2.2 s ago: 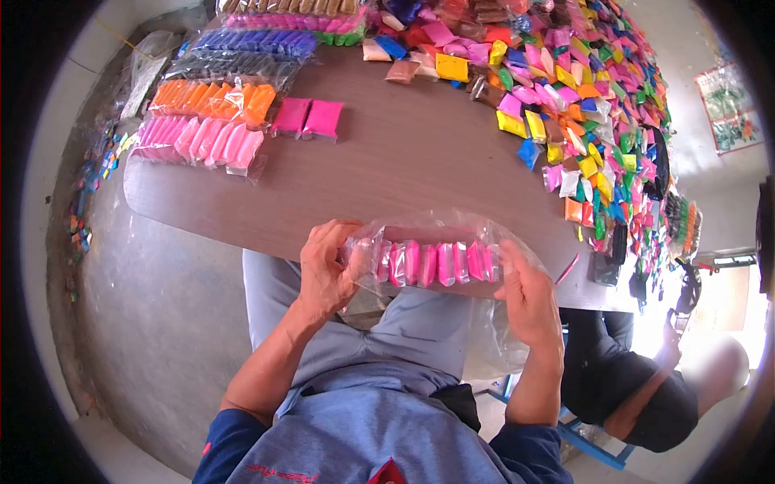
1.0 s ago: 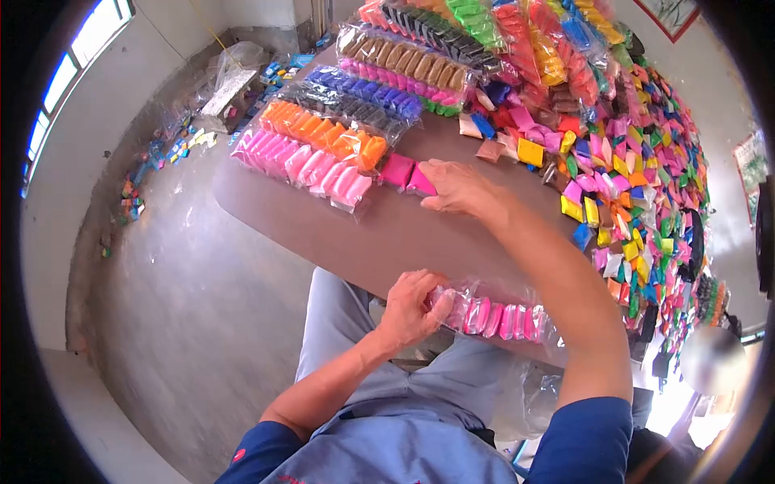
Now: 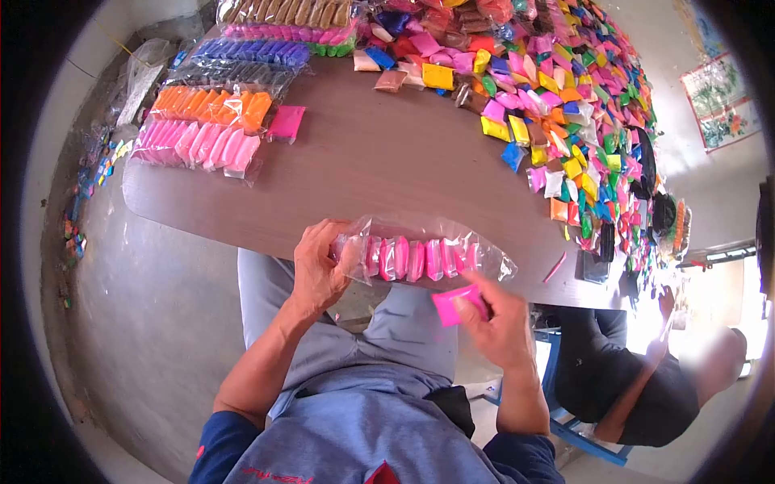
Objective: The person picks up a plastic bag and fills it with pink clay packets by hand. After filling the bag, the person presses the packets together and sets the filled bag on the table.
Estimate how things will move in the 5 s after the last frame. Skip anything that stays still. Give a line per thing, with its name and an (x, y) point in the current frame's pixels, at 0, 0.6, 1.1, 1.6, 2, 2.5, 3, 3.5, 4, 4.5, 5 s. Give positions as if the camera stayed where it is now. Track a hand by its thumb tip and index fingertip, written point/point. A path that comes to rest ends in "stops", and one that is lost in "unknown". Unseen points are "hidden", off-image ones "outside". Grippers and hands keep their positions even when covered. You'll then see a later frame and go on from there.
pink clay packet: (460, 305) (441, 290) (500, 252) (490, 255) (485, 253) hidden hidden hidden hidden hidden hidden
pink clay packet: (287, 121) (287, 121) (287, 121) (287, 121) (287, 121) (287, 121) (284, 122) (317, 128) (533, 281) (441, 256) (439, 259)
right hand: (456, 303)/(467, 278) (439, 298)/(450, 276) (496, 259)/(510, 249) (486, 255)/(500, 241) (488, 259)/(493, 251) (500, 265)/(498, 260) (296, 146)/(297, 123) (320, 132)/(314, 117) (545, 285)/(531, 246) (444, 257)/(453, 242) (437, 257)/(446, 244)

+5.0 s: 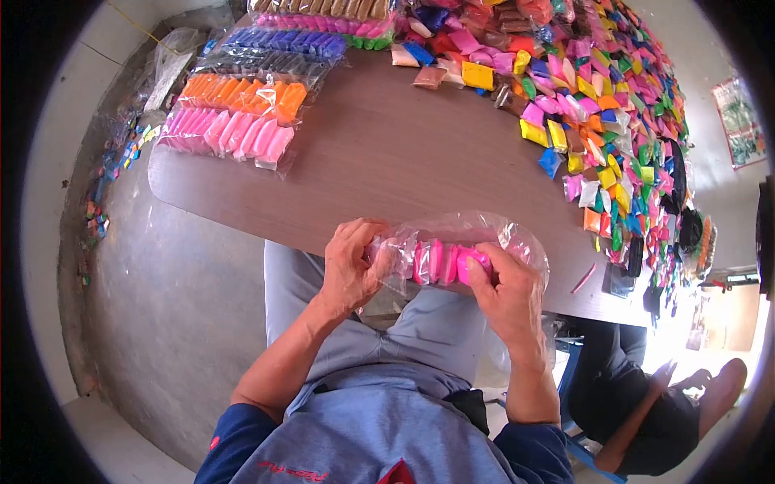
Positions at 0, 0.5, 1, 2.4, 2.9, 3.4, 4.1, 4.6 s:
clear plastic bag of pink clay packets: (446, 261) (446, 262) (446, 262) (443, 255) (439, 239) (439, 228) stops
pink clay packet: (473, 265) (474, 264) (467, 260) (488, 259) (488, 251) (481, 246) hidden hidden
left hand: (391, 249)/(385, 232) (390, 250)/(385, 233) (391, 250)/(387, 232) (388, 201)/(387, 222) (384, 185)/(381, 205) (371, 175)/(365, 179) (355, 181)/(352, 183) (356, 187)/(356, 189)
right hand: (472, 264)/(482, 251) (470, 258)/(485, 236) (465, 253)/(468, 237) (473, 291)/(471, 240) (479, 277)/(475, 239) (476, 265)/(480, 209) (435, 256)/(450, 183) (417, 248)/(426, 181)

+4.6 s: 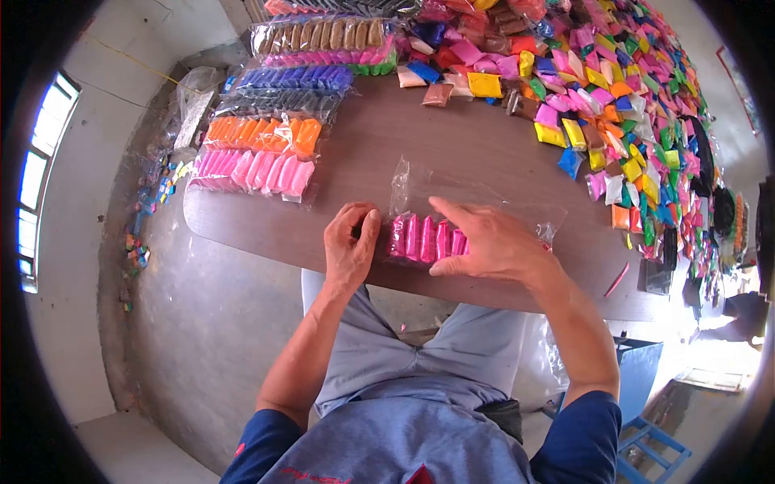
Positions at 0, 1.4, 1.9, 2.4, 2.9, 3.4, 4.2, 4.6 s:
clear plastic bag of pink clay packets: (453, 242) (475, 249) (483, 251) (484, 250) (482, 252) (479, 250) (485, 256) (485, 257)
left hand: (375, 213)/(376, 215) (411, 210)/(400, 202) (443, 249)/(431, 236) (453, 246)/(441, 229) (453, 237)/(434, 232) (456, 234)/(440, 230) stops
right hand: (435, 266)/(439, 201) (535, 257)/(536, 251) (536, 254)/(538, 250) (538, 256)/(539, 251) (536, 252)/(536, 244) (495, 256)/(502, 215) (536, 250)/(534, 230) (537, 258)/(542, 239)

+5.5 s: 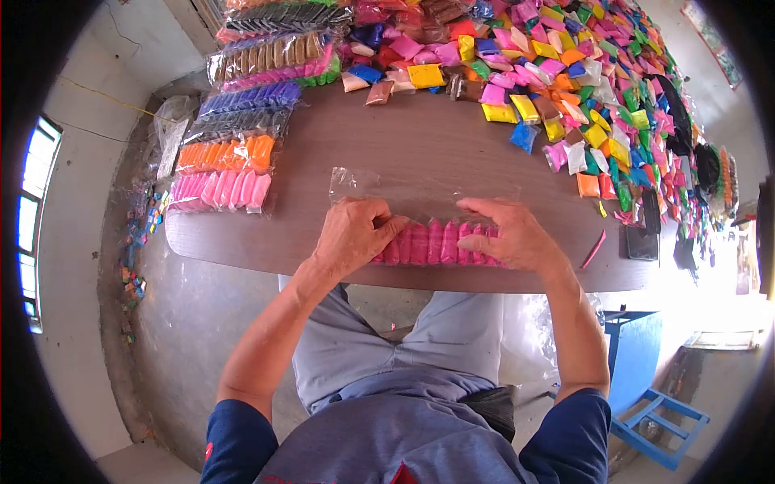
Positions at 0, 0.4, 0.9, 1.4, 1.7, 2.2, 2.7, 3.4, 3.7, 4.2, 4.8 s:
left hand: (403, 221)/(382, 225) (404, 222)/(381, 223) (404, 223)/(381, 226) (406, 222)/(383, 227) (409, 225)/(384, 227) (405, 227)/(383, 229) (367, 216)/(362, 212) (323, 207)/(333, 231) (331, 220)/(332, 235) (301, 211)/(312, 235) (331, 213)/(334, 230)
right hand: (461, 243)/(462, 210) (450, 236)/(448, 223) (451, 191)/(456, 167) (429, 187)/(433, 187) (432, 207)/(436, 204) (435, 239)/(441, 237) (445, 247)/(450, 250) stops

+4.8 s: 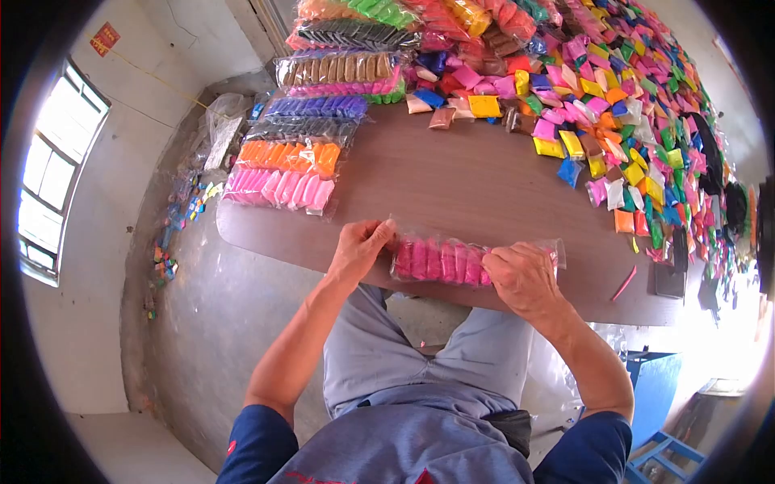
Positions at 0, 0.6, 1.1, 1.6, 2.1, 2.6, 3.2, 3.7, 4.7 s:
clear plastic bag of pink clay packets: (473, 263) (473, 263) (473, 266) (476, 268) (476, 267) (477, 268) (474, 265) (465, 244) (479, 214)
left hand: (392, 224)/(392, 240) (391, 232)/(388, 248) (393, 250)/(383, 260) (392, 254)/(381, 263) (392, 255)/(381, 264) (392, 256)/(382, 264) (390, 253)/(382, 263) (370, 244)/(375, 258) (386, 256)/(381, 260)
right hand: (496, 269)/(498, 272) (495, 269)/(497, 271) (489, 270)/(497, 274) (512, 276)/(521, 272) (556, 256)/(562, 241) (561, 262)/(576, 237) (489, 280)/(485, 262) (484, 254)/(486, 237) (454, 242)/(458, 186)

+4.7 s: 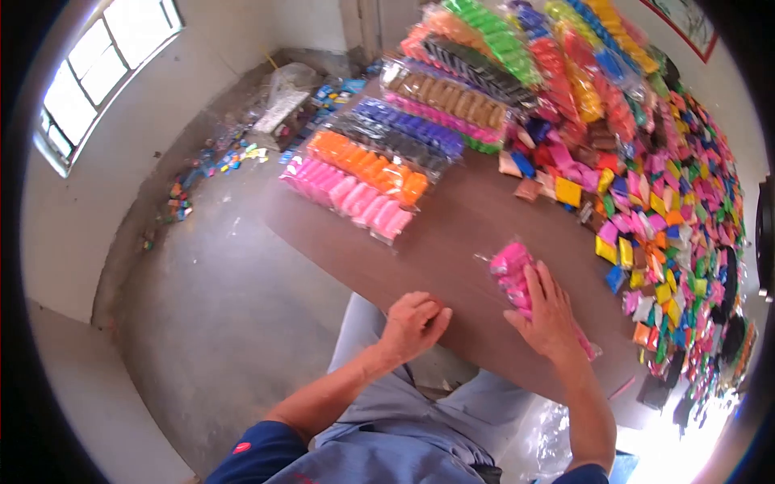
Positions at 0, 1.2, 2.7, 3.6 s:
clear plastic bag of pink clay packets: (538, 298) (460, 314) (318, 217) (318, 217)
left hand: (445, 311)/(438, 313) (393, 346)/(395, 360) (387, 339)/(392, 354) (480, 332)/(465, 330)
right hand: (509, 317)/(531, 267) (453, 346)/(453, 295) (445, 254)/(459, 230) (527, 323)/(538, 308)

